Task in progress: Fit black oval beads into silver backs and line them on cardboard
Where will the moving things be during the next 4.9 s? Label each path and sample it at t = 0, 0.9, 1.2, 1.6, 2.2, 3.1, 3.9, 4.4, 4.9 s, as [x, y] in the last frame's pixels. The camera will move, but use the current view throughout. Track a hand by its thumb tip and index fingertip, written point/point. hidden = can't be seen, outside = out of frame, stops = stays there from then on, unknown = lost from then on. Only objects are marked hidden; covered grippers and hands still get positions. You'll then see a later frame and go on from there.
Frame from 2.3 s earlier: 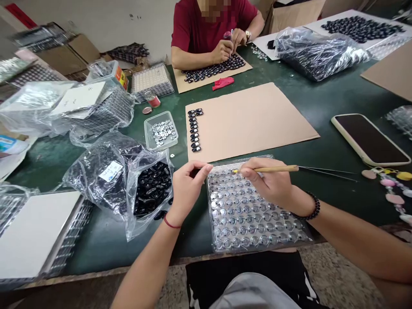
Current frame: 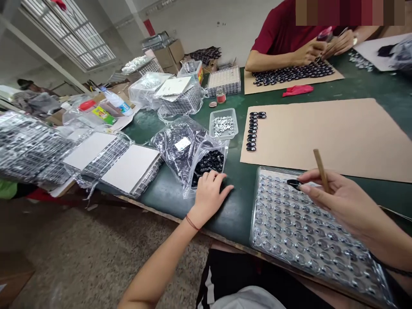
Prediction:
wooden stick with yellow wax tip: hidden [291, 123] [269, 115] [266, 116] [318, 110] [359, 173] [347, 195] [364, 199] [396, 184]
black oval bead: hidden [277, 133] [264, 122] [259, 118] [262, 116] stops
small shiny silver disc: hidden hidden hidden hidden hidden [321, 177] [310, 183] [311, 185] [316, 172]
left hand: [234, 186]/[229, 178] [223, 213]/[227, 194] [231, 202]/[238, 191] [230, 192]/[235, 188] [234, 184]/[233, 183] [293, 165]/[284, 172] [301, 180]/[294, 189] [298, 175]/[289, 184] [300, 175]/[294, 177]

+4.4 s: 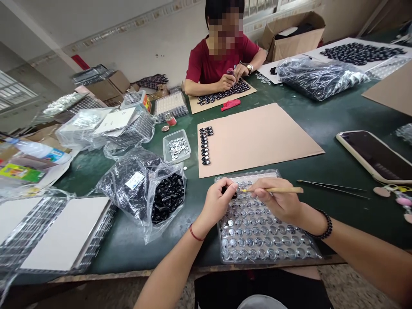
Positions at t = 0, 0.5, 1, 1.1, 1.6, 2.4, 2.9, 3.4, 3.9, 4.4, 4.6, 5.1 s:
wooden stick with yellow wax tip: [275, 191] [285, 174] [289, 170] [277, 180] [237, 166] [279, 167] [264, 188] [263, 190] [263, 173] [251, 174] [254, 171] [255, 172]
black oval bead: [225, 190] [226, 190] [225, 191] [226, 191] [223, 199] [228, 188] [235, 189] [235, 190] [231, 192] [236, 189] [239, 188] [241, 185]
small shiny silver disc: [244, 191] [244, 179] [246, 177] [245, 160] [211, 138] [241, 175] [241, 189] [241, 189] hidden hidden hidden hidden
left hand: [237, 183]/[235, 193] [237, 184]/[238, 185] [241, 185]/[241, 182] [241, 185]/[243, 184] [238, 190]/[239, 194] [240, 187]/[238, 182] [246, 193]/[245, 185] [244, 192]/[245, 185] [244, 194]/[246, 189] [246, 193]/[245, 182] [242, 192]/[245, 184] [235, 189]/[237, 183]
right hand: [257, 191]/[252, 197] [267, 174]/[259, 182] [273, 171]/[260, 175] [263, 180]/[252, 176] [217, 164]/[212, 161] [266, 166]/[255, 173] [252, 190]/[247, 194] [251, 192]/[246, 196] [256, 164]/[260, 180] [241, 189]/[239, 185] [241, 185]/[239, 182] [242, 182]/[240, 180]

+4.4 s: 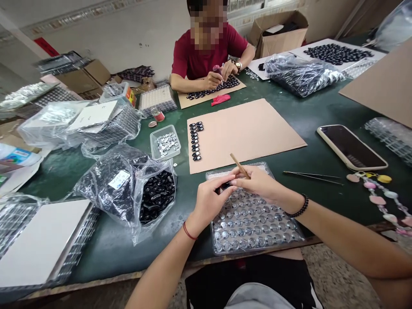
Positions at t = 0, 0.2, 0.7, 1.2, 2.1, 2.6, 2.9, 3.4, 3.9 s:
wooden stick with yellow wax tip: [241, 167] [244, 165] [244, 166] [244, 164] [245, 172] [220, 140] [210, 127] [203, 131] [202, 134]
black oval bead: [227, 184] [230, 182] [230, 179] [230, 176] [228, 177] [210, 149] [203, 138] [200, 136] [198, 136]
left hand: [236, 187]/[235, 176] [233, 186]/[235, 178] [226, 183]/[227, 178] [226, 183]/[229, 181] [227, 181]/[227, 185] [198, 172]/[197, 172] [205, 178]/[203, 171] [215, 181]/[222, 181] [216, 180]/[223, 183]
right hand: [231, 183]/[229, 179] [231, 179]/[229, 176] [232, 176]/[230, 174] [233, 175]/[230, 174] [236, 176]/[233, 174] unknown

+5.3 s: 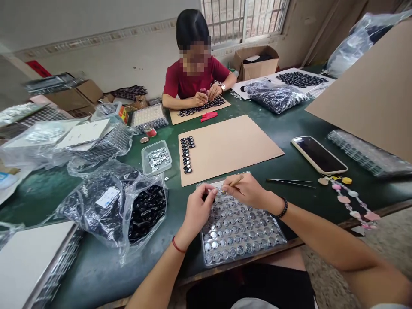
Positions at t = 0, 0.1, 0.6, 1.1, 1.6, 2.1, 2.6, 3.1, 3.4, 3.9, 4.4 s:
wooden stick with yellow wax tip: [233, 184] [233, 186] [234, 186] [238, 185] [241, 177] [237, 177] [243, 170] [236, 190] [234, 192] [231, 195] [228, 178]
black oval bead: [205, 196] [208, 199] [203, 194] [203, 194] [204, 195] [203, 195] [158, 170] [208, 194] [211, 194] [211, 194] [214, 196]
left hand: [217, 191]/[216, 193] [218, 192]/[219, 189] [212, 188]/[212, 194] [212, 188]/[213, 194] [215, 188]/[215, 186] [218, 191]/[219, 187] [169, 164]/[167, 165] [216, 197]/[214, 189] [217, 199]/[216, 190] [217, 196]/[217, 190] [222, 199]/[222, 194]
right hand: [224, 187]/[225, 192] [223, 191]/[223, 195] [224, 190]/[221, 192] [227, 188]/[225, 191] [231, 178]/[229, 184] [229, 178]/[227, 184] [234, 171]/[232, 177] [225, 192]/[223, 195] [223, 196]/[220, 198] [223, 199]/[221, 201] [220, 187]/[221, 189]

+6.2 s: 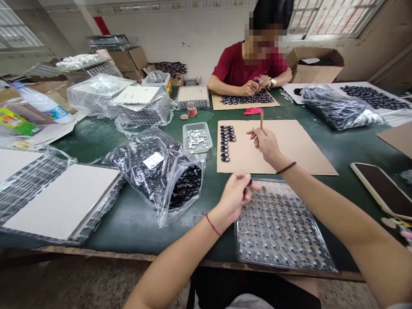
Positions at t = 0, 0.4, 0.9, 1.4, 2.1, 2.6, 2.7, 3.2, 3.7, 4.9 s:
wooden stick with yellow wax tip: [261, 125] [283, 177] [288, 192] [297, 189] [307, 179] [328, 182] [330, 181] [320, 185] [303, 198] [282, 183]
black oval bead: [249, 183] [247, 174] [255, 192] [252, 188] [242, 178] [246, 182] [247, 183] [251, 188] [260, 194] [264, 196]
small shiny silver disc: hidden hidden hidden [271, 187] [277, 179] [283, 184] [284, 182] [275, 185] [270, 195] hidden
left hand: [252, 173]/[248, 179] [253, 170]/[248, 173] [266, 190]/[267, 190] [266, 185]/[260, 194] [257, 174]/[255, 179] [255, 171]/[252, 170] [227, 153]/[230, 155] [271, 189]/[264, 191] [275, 202]/[269, 192] [277, 201]/[275, 195]
right hand: [254, 127]/[246, 134] [275, 177]/[274, 187] [280, 192]/[271, 196] [282, 190]/[275, 191] [296, 179]/[284, 185] [312, 178]/[297, 181] [315, 178]/[300, 180] [303, 184]/[291, 186] [290, 197]/[279, 201] [272, 197]/[274, 193]

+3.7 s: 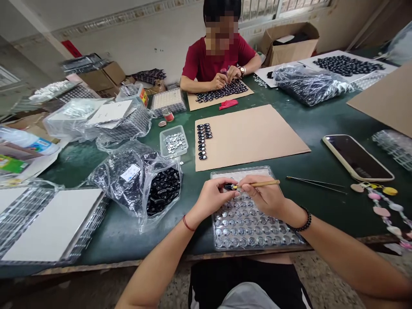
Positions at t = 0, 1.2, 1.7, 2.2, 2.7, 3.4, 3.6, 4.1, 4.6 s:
wooden stick with yellow wax tip: [256, 185] [244, 173] [235, 140] [210, 138] [217, 127] [252, 163] [246, 178] [256, 180] [259, 178]
black oval bead: [229, 187] [230, 188] [226, 154] [208, 142] stops
black oval bead: hidden hidden [185, 174] [207, 172] [214, 176] [216, 185] [219, 186] [219, 184] [215, 181]
small shiny silver disc: hidden hidden hidden hidden hidden [236, 172] [232, 182] [233, 182] [232, 179]
left hand: [240, 192]/[237, 184] [240, 192]/[240, 185] [191, 166]/[185, 160] [210, 171]/[211, 165] [214, 170]/[221, 171] [223, 171]/[219, 181] [231, 180]/[230, 173] [232, 181]/[230, 192] [226, 175]/[226, 185]
right hand: [244, 186]/[238, 191] [236, 189]/[238, 184] [227, 154]/[228, 152] [211, 140]/[210, 140] [213, 130]/[213, 135] [239, 168]/[237, 175] [238, 183]/[236, 187] [240, 185]/[236, 188] [243, 180]/[239, 183]

